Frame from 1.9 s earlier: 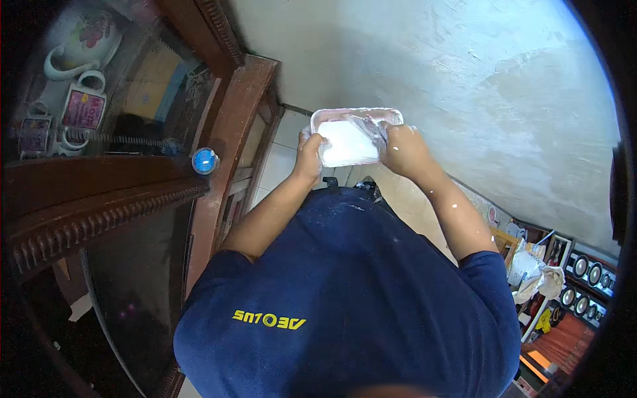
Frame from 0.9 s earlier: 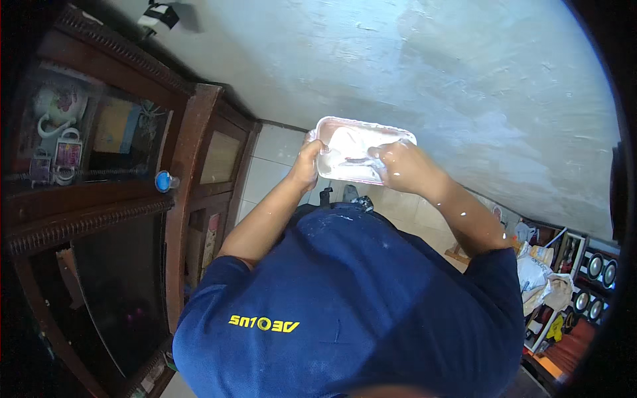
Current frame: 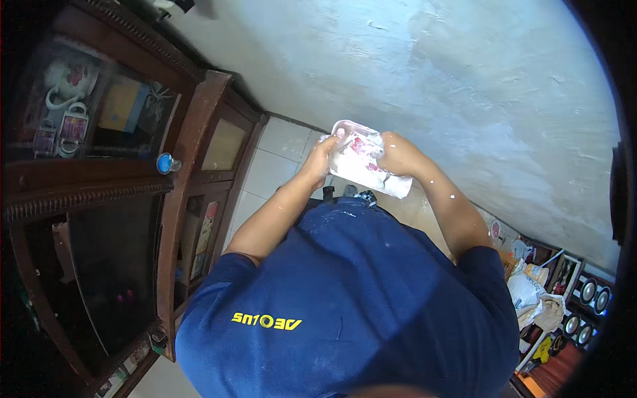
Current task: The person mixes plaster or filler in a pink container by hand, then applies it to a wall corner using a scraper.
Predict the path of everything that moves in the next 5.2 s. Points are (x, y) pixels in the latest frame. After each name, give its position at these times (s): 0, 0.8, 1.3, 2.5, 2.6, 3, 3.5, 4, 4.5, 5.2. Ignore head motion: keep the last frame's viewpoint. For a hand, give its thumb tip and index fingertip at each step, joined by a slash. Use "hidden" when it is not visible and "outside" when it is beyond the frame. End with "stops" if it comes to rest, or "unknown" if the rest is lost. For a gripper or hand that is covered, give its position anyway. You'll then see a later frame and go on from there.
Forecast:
pink rectangular plastic container: (364, 159) (287, 150) (267, 147) (291, 130) (291, 128) (305, 119) (312, 115) (307, 116) (307, 111) (312, 108)
plaster-covered red scraper: (362, 157) (304, 139) (275, 143) (276, 136) (282, 125) (298, 101) (287, 114) (298, 99) (285, 112) (278, 110)
left hand: (337, 137)/(349, 138) (253, 132)/(270, 130) (233, 133)/(250, 133) (253, 116)/(273, 114) (254, 107)/(273, 106) (267, 93)/(287, 94) (274, 89)/(293, 95) (277, 91)/(293, 92) (275, 88)/(293, 91) (272, 85)/(291, 90)
right hand: (379, 157)/(383, 147) (314, 150)/(316, 138) (287, 146)/(286, 131) (288, 151)/(290, 148) (296, 139)/(297, 137) (307, 121)/(306, 117) (303, 128)/(303, 126) (306, 118)/(303, 111) (296, 123)/(292, 117) (292, 124)/(292, 122)

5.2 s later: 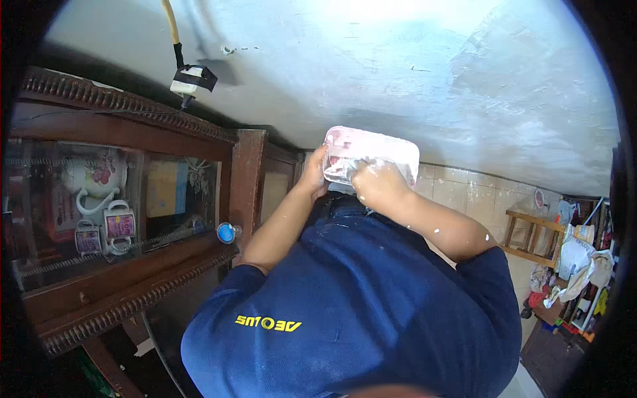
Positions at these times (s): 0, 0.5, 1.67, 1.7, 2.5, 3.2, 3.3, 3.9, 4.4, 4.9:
pink rectangular plastic container: (370, 156) (364, 162) (349, 157) (348, 157) (336, 148) (322, 142) (322, 143) (325, 138) (331, 156) (340, 161)
plaster-covered red scraper: (343, 170) (369, 150) (388, 141) (387, 141) (357, 173) (372, 145) (363, 147) (371, 172) (384, 182) (352, 191)
left hand: (327, 142)/(344, 141) (323, 145)/(340, 142) (310, 147)/(327, 143) (309, 147)/(327, 143) (301, 141)/(316, 138) (292, 145)/(306, 142) (291, 146)/(305, 143) (292, 144)/(298, 135) (308, 157)/(306, 139) (321, 161)/(316, 149)
right hand: (361, 181)/(360, 178) (379, 161)/(374, 156) (403, 157)/(408, 144) (403, 157)/(409, 144) (362, 191)/(357, 179) (378, 163)/(375, 158) (374, 160)/(373, 150) (384, 178)/(380, 168) (393, 168)/(400, 178) (356, 179)/(353, 183)

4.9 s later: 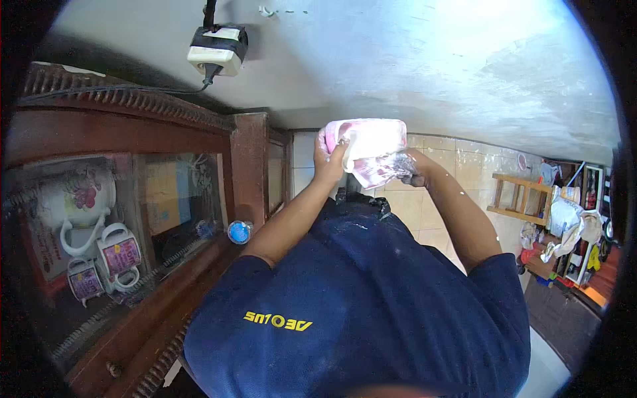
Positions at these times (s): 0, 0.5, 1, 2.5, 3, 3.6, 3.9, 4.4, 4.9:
pink rectangular plastic container: (364, 139) (357, 136) (352, 127) (370, 132) (374, 126) (395, 143) (427, 149) (520, 161) (555, 182)
plaster-covered red scraper: (381, 169) (396, 138) (392, 163) (374, 133) (383, 134) (412, 146) (448, 154) (538, 180) (556, 194)
left hand: (344, 141)/(336, 129) (328, 130)/(331, 121) (318, 126)/(330, 123) (334, 123)/(338, 115) (332, 115)/(345, 109) (362, 127)/(373, 120) (399, 128)/(410, 128) (510, 138)/(511, 143) (555, 161)/(553, 168)
right hand: (385, 157)/(380, 161) (410, 136)/(414, 128) (402, 180)/(402, 174) (387, 140)/(386, 132) (397, 140)/(397, 133) (419, 157)/(422, 150) (453, 165)/(457, 159) (539, 190)/(541, 184) (554, 205)/(557, 201)

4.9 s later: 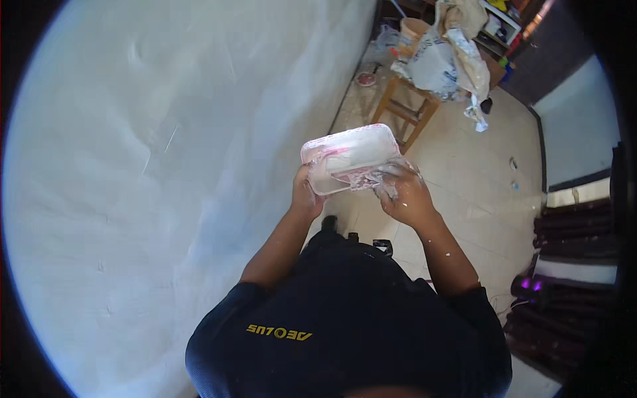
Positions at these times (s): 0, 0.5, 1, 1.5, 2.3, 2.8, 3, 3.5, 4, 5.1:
pink rectangular plastic container: (350, 158) (459, 96) (517, 79) (510, 61) (473, 40) (443, 22) (431, 19) (422, 19) (422, 25) (439, 25)
plaster-covered red scraper: (364, 178) (478, 112) (534, 81) (520, 73) (491, 43) (464, 20) (454, 10) (419, 0) (427, 1) (433, 7)
left hand: (310, 161)/(329, 150) (435, 81)/(442, 84) (504, 67)/(503, 69) (499, 52)/(500, 56) (467, 39)/(465, 40) (440, 23)/(436, 25) (432, 24)/(427, 25) (427, 25)/(419, 27) (430, 32)/(421, 37) (444, 30)/(438, 36)
right hand: (380, 190)/(378, 179) (486, 124)/(485, 115) (542, 94)/(541, 88) (528, 81)/(526, 76) (498, 47)/(495, 43) (472, 22)/(469, 20) (460, 10)/(458, 8) outside outside (430, 0)/(427, 1)

